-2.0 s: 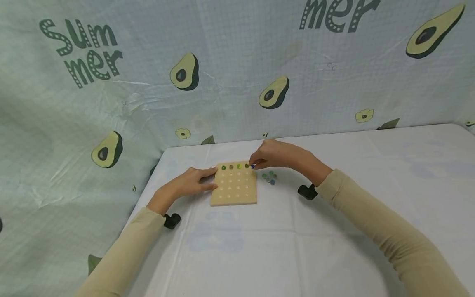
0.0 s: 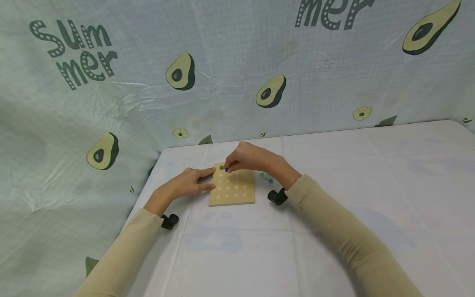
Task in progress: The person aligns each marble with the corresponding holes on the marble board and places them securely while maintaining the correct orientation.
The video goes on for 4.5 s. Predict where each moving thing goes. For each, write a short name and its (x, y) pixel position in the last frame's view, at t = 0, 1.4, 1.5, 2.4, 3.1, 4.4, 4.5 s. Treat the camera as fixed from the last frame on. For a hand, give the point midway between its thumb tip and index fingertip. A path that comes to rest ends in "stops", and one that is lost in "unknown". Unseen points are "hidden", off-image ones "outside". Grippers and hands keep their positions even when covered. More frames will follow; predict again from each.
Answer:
right hand: (224, 172) (218, 173) (218, 174) (216, 175) (216, 175) (267, 172) (265, 173)

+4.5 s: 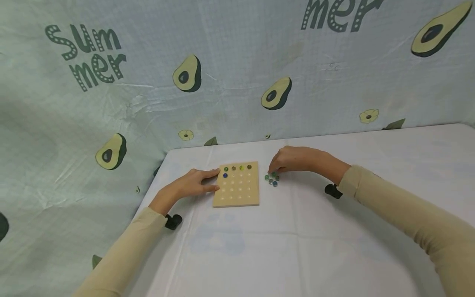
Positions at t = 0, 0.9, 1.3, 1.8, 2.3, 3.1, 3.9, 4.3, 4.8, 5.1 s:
green glass marble: (274, 174) (272, 173) (272, 168) (270, 167) (266, 168) (261, 169) (252, 173) (247, 174) (243, 174) (240, 173)
right hand: (270, 174) (272, 174) (272, 170) (269, 169) (266, 169) (259, 171) (250, 175) (246, 176) (241, 176) (238, 176)

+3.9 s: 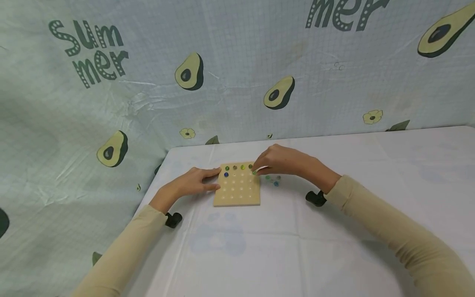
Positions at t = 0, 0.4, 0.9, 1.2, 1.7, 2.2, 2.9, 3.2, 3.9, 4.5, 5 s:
green glass marble: (255, 172) (249, 174) (245, 173) (242, 172) (239, 172) (236, 172) stops
right hand: (253, 175) (248, 176) (243, 175) (240, 175) (236, 175) (233, 175) (232, 173) (231, 175) (230, 175) (231, 175) (239, 178)

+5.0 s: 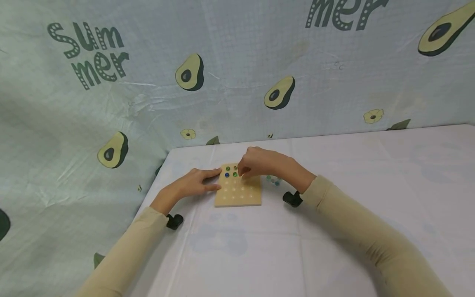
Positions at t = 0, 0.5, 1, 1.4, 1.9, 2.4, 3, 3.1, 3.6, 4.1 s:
reddish-brown glass marble: (280, 178) (280, 178) (280, 178) (280, 178) (280, 176) (279, 176) (277, 171) (275, 171) (268, 171) (263, 170)
right hand: (239, 179) (267, 182) (276, 180) (277, 181) (278, 179) (277, 178) (275, 174) (273, 174) (266, 174) (260, 174)

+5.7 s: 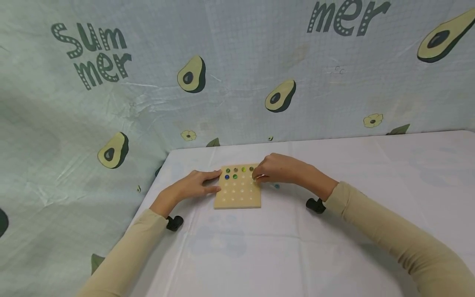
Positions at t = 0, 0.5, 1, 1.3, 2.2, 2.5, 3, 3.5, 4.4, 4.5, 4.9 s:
reddish-brown glass marble: (255, 178) (257, 180) (252, 177) (248, 176) (243, 176) stops
right hand: (253, 183) (257, 184) (251, 182) (247, 179) (240, 177) (239, 177) (239, 178) (258, 180) (274, 189) stops

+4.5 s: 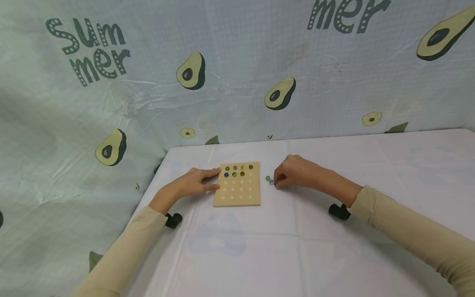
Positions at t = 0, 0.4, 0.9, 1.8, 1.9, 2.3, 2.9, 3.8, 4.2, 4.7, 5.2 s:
light blue glass marble: (276, 184) (277, 183) (276, 178) (267, 175) (266, 175) (261, 175) (255, 172) (251, 172) stops
right hand: (273, 187) (275, 185) (274, 181) (264, 178) (263, 177) (258, 177) (252, 174) (247, 173) stops

